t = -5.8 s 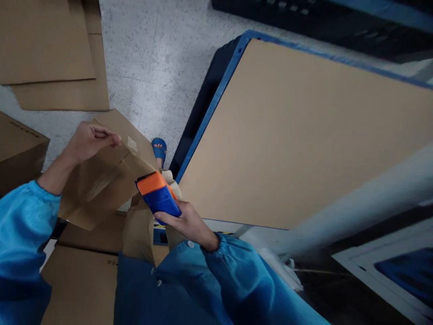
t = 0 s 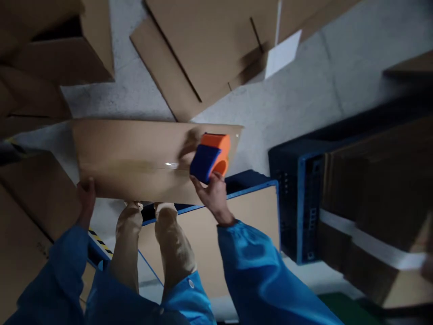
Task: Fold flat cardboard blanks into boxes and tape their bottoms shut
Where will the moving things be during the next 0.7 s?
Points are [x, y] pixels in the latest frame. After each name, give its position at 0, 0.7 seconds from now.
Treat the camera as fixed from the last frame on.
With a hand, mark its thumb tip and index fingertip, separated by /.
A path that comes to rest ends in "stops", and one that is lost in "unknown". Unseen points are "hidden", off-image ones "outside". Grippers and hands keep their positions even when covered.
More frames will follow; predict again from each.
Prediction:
orange and blue tape dispenser: [211, 157] [108, 221]
taped brown cardboard box: [152, 162] [91, 188]
right hand: [189, 176]/[192, 177] [111, 239]/[118, 227]

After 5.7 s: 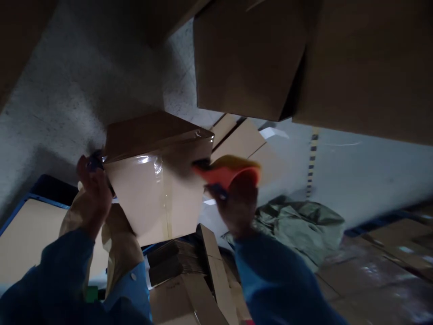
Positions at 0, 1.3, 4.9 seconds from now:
orange and blue tape dispenser: [229, 174] [173, 187] [207, 254]
left hand: [100, 167]/[92, 155] [114, 162]/[101, 148] unknown
right hand: [205, 181]/[210, 176] [195, 130]/[195, 124] [191, 242]/[191, 236]

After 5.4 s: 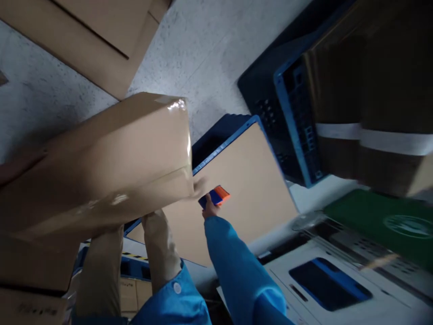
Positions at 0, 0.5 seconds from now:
orange and blue tape dispenser: [214, 198] [220, 207]
right hand: [207, 189]/[207, 193] [203, 108]/[201, 107]

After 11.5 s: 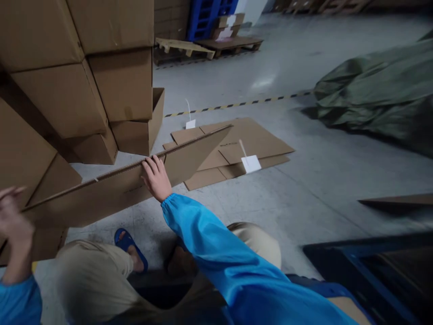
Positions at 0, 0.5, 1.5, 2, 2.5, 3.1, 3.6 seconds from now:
untaped brown cardboard box blank: [122, 188] [151, 179] [122, 171] [118, 175] [123, 194] [111, 171] [110, 174]
right hand: [144, 177]/[141, 165] [149, 178]/[147, 174] [192, 167]/[190, 166] [166, 143]/[164, 142] [147, 184]/[141, 175] [138, 196]/[139, 192] [132, 197]/[144, 195]

